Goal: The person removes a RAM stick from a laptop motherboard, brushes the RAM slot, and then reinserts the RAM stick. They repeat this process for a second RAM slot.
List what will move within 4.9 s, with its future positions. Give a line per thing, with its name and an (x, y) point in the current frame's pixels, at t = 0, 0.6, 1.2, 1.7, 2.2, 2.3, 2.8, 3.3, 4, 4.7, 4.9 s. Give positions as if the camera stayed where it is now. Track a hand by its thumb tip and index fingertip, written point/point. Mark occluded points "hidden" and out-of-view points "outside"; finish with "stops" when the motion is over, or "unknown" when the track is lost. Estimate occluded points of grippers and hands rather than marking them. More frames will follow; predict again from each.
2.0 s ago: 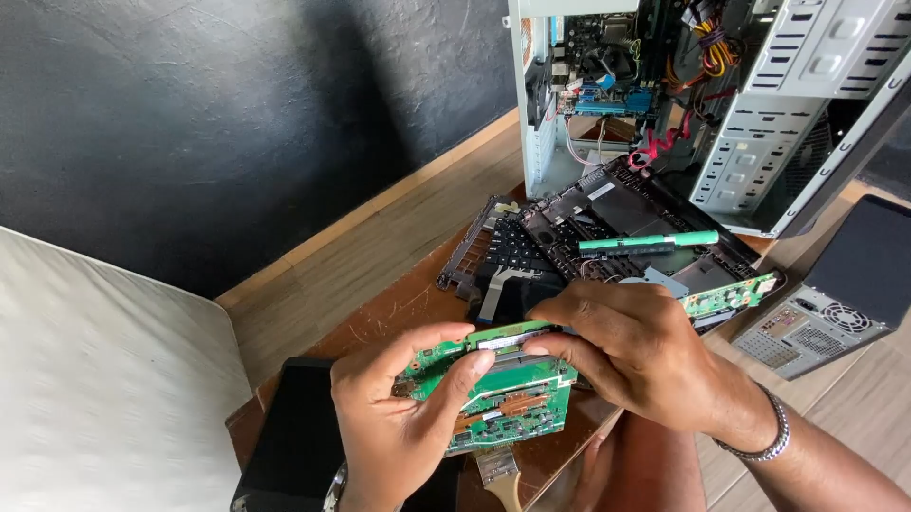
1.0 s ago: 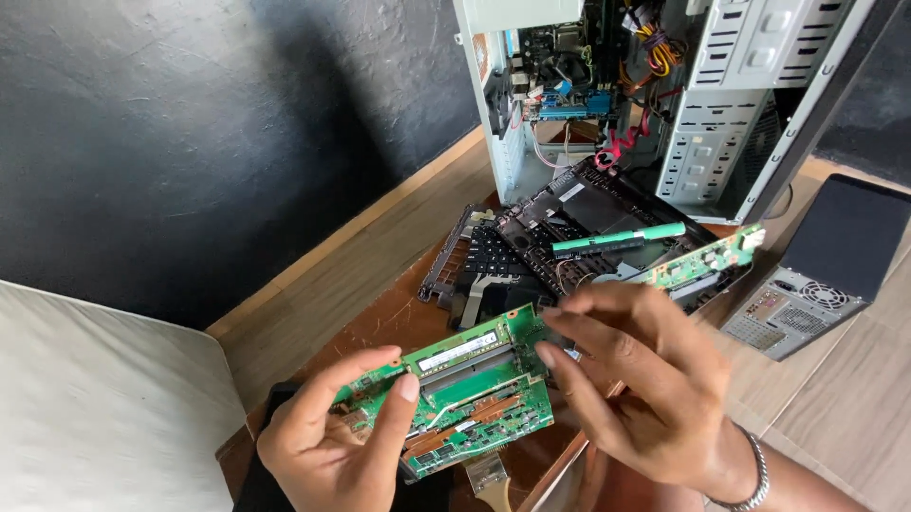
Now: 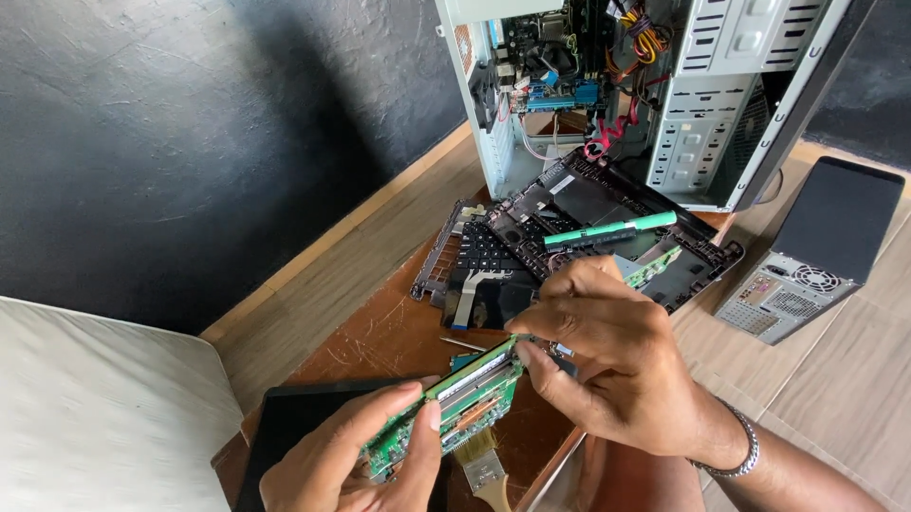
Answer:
green laptop motherboard: (467, 400) (469, 403) (462, 409) (470, 418) (466, 419) (467, 424) (466, 423) (464, 426) (466, 414) (461, 419) (463, 421)
left hand: (442, 405)/(419, 384) (416, 388)/(431, 352) (417, 396)/(435, 372) (446, 393)/(435, 379) (440, 396)/(431, 384) (440, 393)/(432, 385) (440, 398)/(433, 387) (447, 391)/(433, 394) (429, 405)/(416, 342) (421, 396)/(430, 365) (424, 393)/(423, 365)
right hand: (523, 345)/(513, 327) (514, 346)/(507, 330) (506, 356)/(497, 349) (501, 367)/(485, 350) (499, 366)/(477, 356) (505, 361)/(479, 350) (497, 368)/(476, 353) (495, 374)/(486, 365) (519, 340)/(510, 328) (527, 354)/(509, 326) (528, 360)/(509, 338)

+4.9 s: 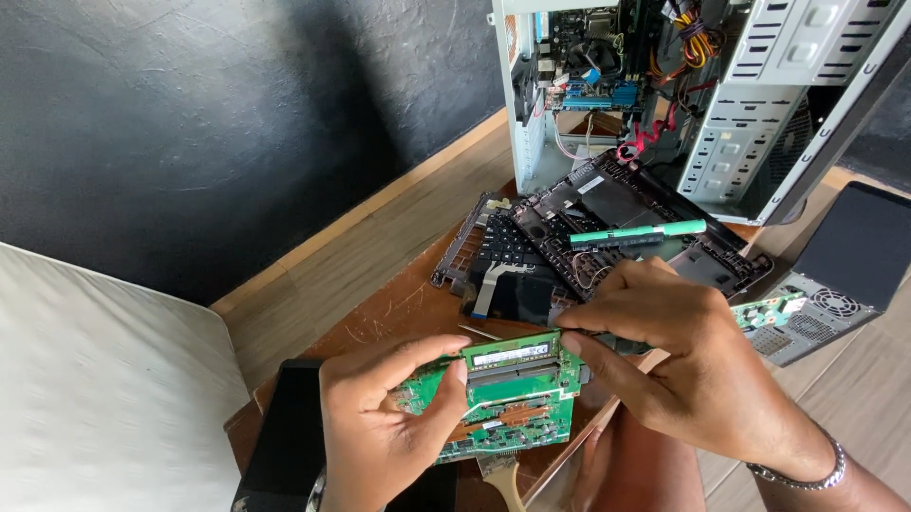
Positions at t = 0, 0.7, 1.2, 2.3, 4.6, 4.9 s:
green laptop motherboard: (501, 395) (493, 396) (490, 398) (483, 411) hidden (296, 355)
green RAM stick with white label: (511, 353) (502, 354) (500, 361) (554, 328) (514, 424) (514, 424)
wooden paintbrush with red tip: (501, 476) (501, 476) (501, 476) (501, 476) (496, 496) (477, 449)
left hand: (464, 366)/(463, 340) (451, 362)/(456, 339) (447, 366)/(454, 344) (435, 354)/(459, 340) unknown
right hand: (571, 341)/(553, 319) (571, 347)/(542, 335) (554, 372)/(547, 341) (611, 341)/(613, 324) outside/(476, 504) outside/(488, 502)

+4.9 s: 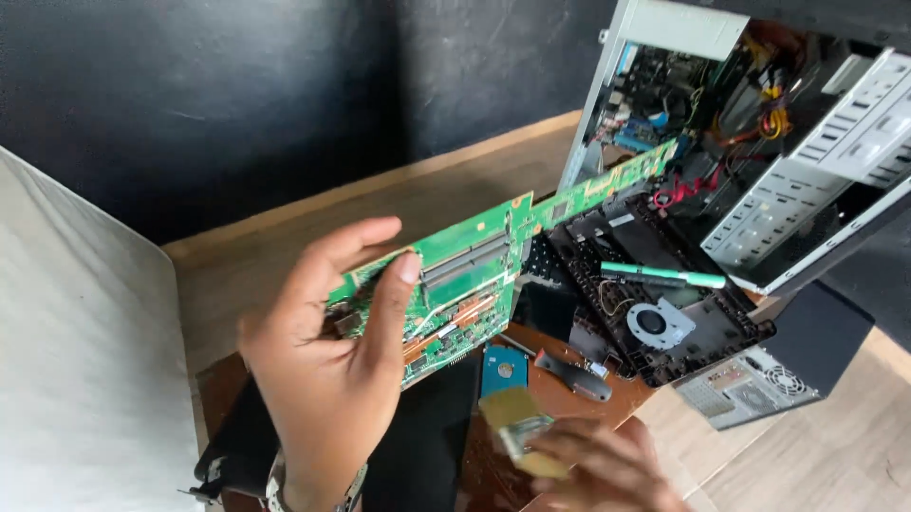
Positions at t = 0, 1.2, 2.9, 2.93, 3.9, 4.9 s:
green laptop motherboard: (453, 292) (488, 344) (477, 318) (477, 319) (473, 318) (514, 346)
green RAM stick with white label: (542, 424) (542, 424) (542, 424) (542, 424) (538, 416) (642, 368)
wooden paintbrush with red tip: (530, 438) (693, 345) (536, 477) stops
left hand: (408, 255)/(397, 233) (460, 271)/(444, 248) (425, 261)/(404, 241) (426, 259)/(405, 242) (416, 262)/(376, 240) (484, 289)/(472, 264)
right hand: outside/(532, 493) (655, 350)/(638, 310) unknown

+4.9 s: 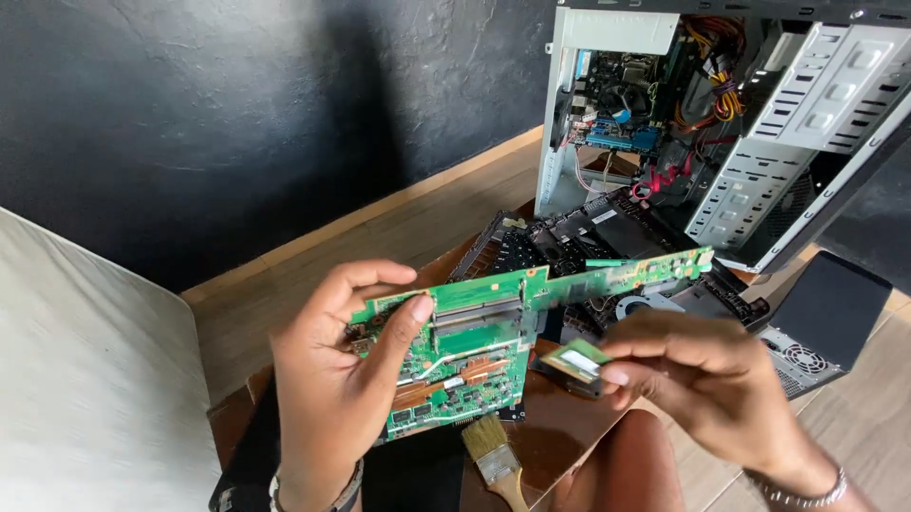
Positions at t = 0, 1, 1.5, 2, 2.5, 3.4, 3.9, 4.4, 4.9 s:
green laptop motherboard: (458, 353) (487, 380) (488, 386) (493, 378) (493, 377) (495, 377) (496, 389) stops
green RAM stick with white label: (581, 361) (523, 298) (529, 306) (540, 287) (538, 280) (559, 273) (552, 300) (545, 322) (551, 323)
left hand: (423, 303)/(414, 281) (470, 321)/(478, 309) (470, 324)/(482, 314) (467, 325)/(479, 313) (466, 319)/(479, 319) (488, 345)/(477, 322) (490, 350)/(481, 330) (489, 356)/(485, 330) (490, 349)/(485, 331)
right hand: (608, 381)/(593, 357) (547, 305)/(541, 315) (551, 307)/(540, 313) (560, 292)/(560, 290) (561, 286)/(559, 283) (572, 281)/(567, 267) (562, 309)/(556, 306) (545, 316)/(540, 317) (548, 320)/(544, 326)

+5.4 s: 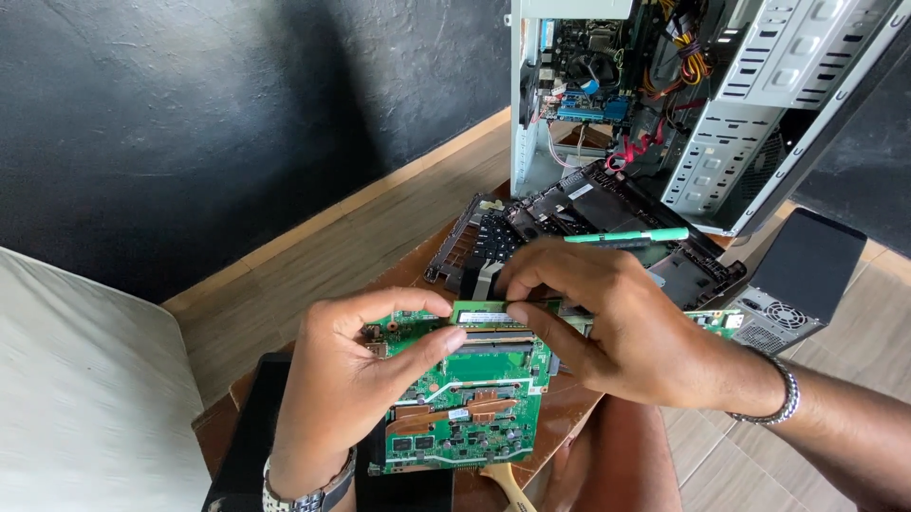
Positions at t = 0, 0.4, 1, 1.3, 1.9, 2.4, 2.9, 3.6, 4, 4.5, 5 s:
green laptop motherboard: (467, 381) (466, 384) (460, 387) (456, 387) (450, 383) (452, 380) (454, 384) (433, 210) (440, 257) (448, 267) (438, 303)
green RAM stick with white label: (490, 316) (488, 315) (487, 321) (484, 317) (477, 313) (480, 319) (481, 323) (529, 176) (556, 258) (546, 300) (619, 340)
left hand: (456, 337)/(452, 314) (451, 345)/(451, 310) (453, 346)/(446, 315) (449, 345)/(440, 313) (446, 338)/(435, 316) (447, 341)/(437, 317) (442, 342)/(431, 321) (416, 274)/(324, 206) (388, 323)/(380, 253) (505, 333)/(479, 300) (498, 370)/(415, 292)
right hand: (513, 307)/(511, 306) (508, 307)/(513, 310) (506, 312)/(512, 321) (502, 310)/(510, 319) (499, 304)/(463, 295) (508, 306)/(464, 305) (527, 330)/(493, 302) (554, 208)/(541, 188) (550, 262)/(549, 274) (538, 306)/(549, 323) (620, 345)/(610, 353)

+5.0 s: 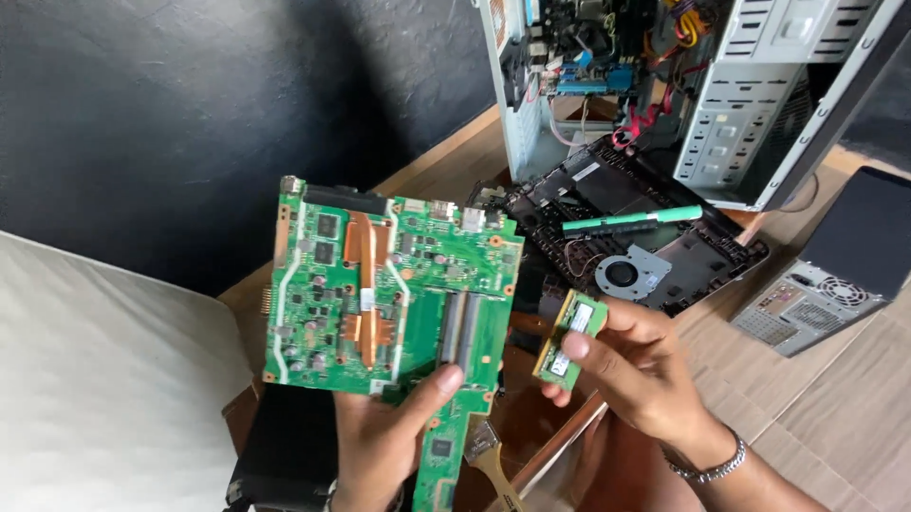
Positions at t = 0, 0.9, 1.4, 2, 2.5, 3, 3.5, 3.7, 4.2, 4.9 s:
green laptop motherboard: (396, 306) (429, 326) (436, 334) (443, 327) (445, 323) (452, 323) (451, 327) (446, 332) (438, 321) (435, 347)
green RAM stick with white label: (571, 340) (533, 378) (533, 369) (534, 362) (534, 364) (539, 366) (536, 365) (534, 368) (522, 351) (532, 369)
left hand: (452, 371)/(378, 294) (482, 402)/(423, 327) (497, 400)/(438, 322) (501, 392)/(452, 323) (501, 391)/(447, 317) (507, 394)/(462, 324) (504, 392)/(458, 323) (503, 396)/(471, 339) (496, 376)/(452, 310) (502, 400)/(465, 339)
right hand: (570, 346)/(563, 354) (538, 386)/(546, 396) (536, 383)/(547, 391) (540, 363)/(549, 382) (538, 366)/(553, 385) (543, 366)/(554, 392) (537, 369)/(559, 392) (534, 369)/(559, 396) (530, 357)/(544, 377) (537, 372)/(553, 393)

